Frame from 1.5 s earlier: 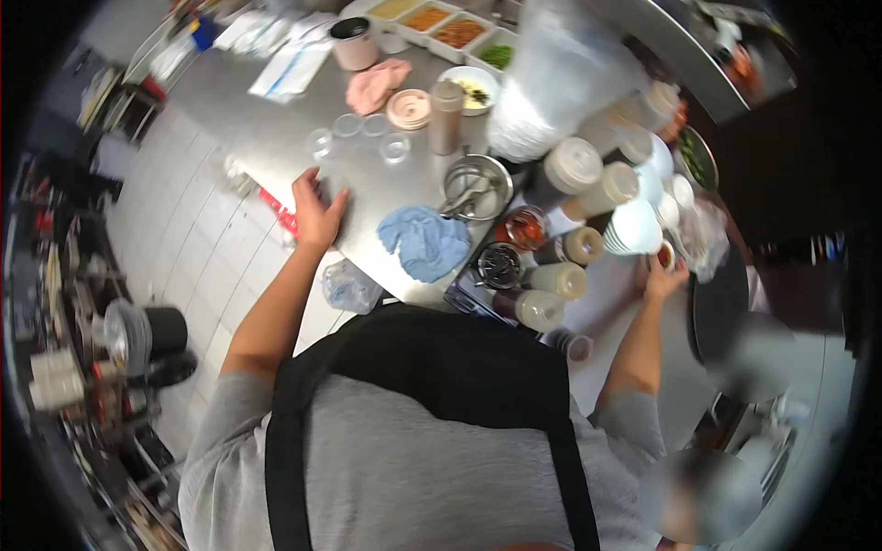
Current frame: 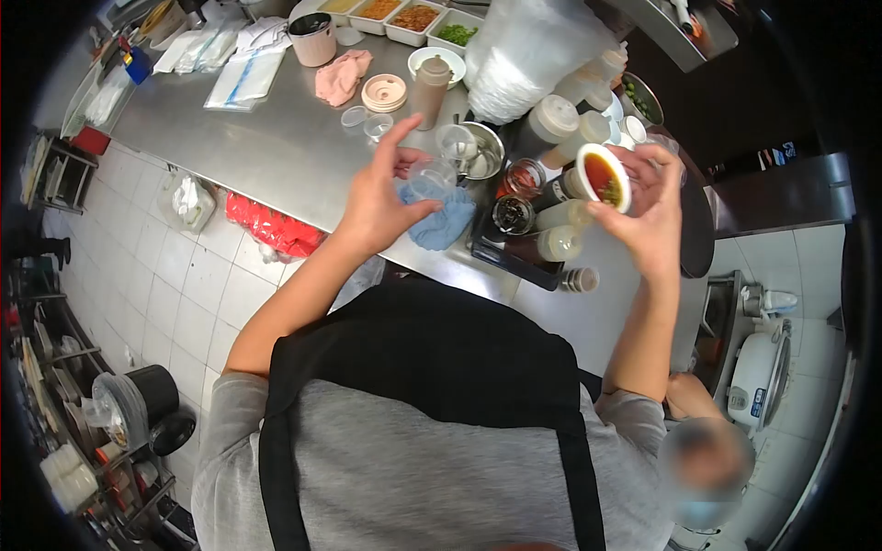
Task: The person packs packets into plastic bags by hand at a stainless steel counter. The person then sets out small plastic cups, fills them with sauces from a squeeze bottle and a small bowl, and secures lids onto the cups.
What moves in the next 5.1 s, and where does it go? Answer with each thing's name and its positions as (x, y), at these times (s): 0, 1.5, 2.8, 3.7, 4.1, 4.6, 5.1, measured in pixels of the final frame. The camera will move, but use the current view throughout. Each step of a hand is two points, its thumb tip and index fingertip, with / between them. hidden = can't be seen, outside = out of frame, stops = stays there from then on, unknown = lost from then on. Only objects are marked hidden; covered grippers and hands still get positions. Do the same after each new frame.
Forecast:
small white sauce bowl: (602, 178) (426, 171) (493, 144) (682, 198) (676, 202) stops
small clear plastic cup: (430, 182) (363, 183) (393, 173) (355, 174) (361, 174) (347, 176) (306, 185)
left hand: (436, 205)/(413, 120) (383, 206)/(366, 125) (400, 199)/(375, 115) (370, 187)/(319, 149) (377, 188)/(323, 149) (363, 189)/(317, 139) (320, 201)/(290, 134)
right hand: (588, 205)/(634, 150) (398, 196)/(372, 141) (510, 150)/(530, 107) (676, 196)/(695, 199) (681, 196)/(695, 203) (744, 226)/(746, 198) (382, 149)/(357, 159)

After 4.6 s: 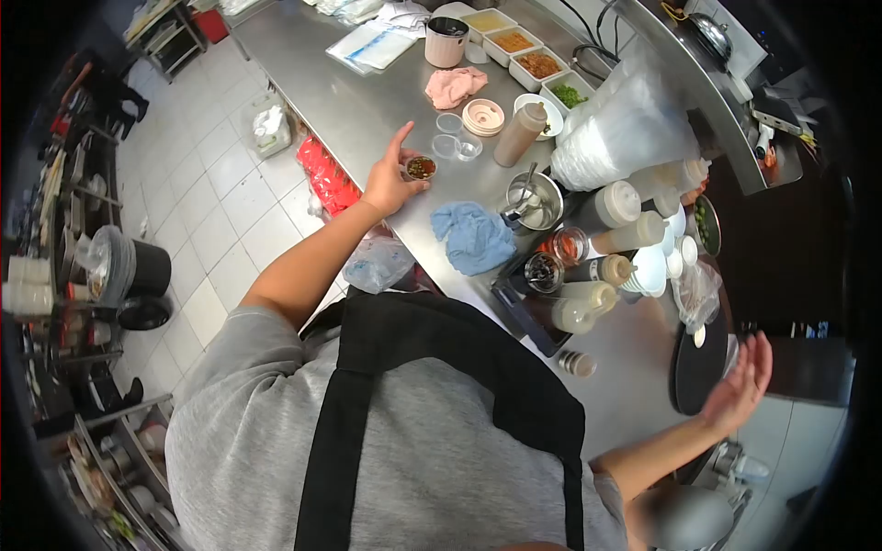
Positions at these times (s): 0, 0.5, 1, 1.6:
small clear plastic cup: (419, 169) (384, 159) (378, 160) (392, 168)
clear plastic cup lid: (445, 145) (445, 145) (399, 168) (404, 173)
left hand: (427, 188)/(409, 126) (385, 178)/(389, 109) (381, 178)/(392, 123) (393, 166)/(405, 151)
right hand: (749, 367)/(761, 342) (460, 162)/(434, 160) (389, 169)/(396, 158) (397, 165)/(406, 161)

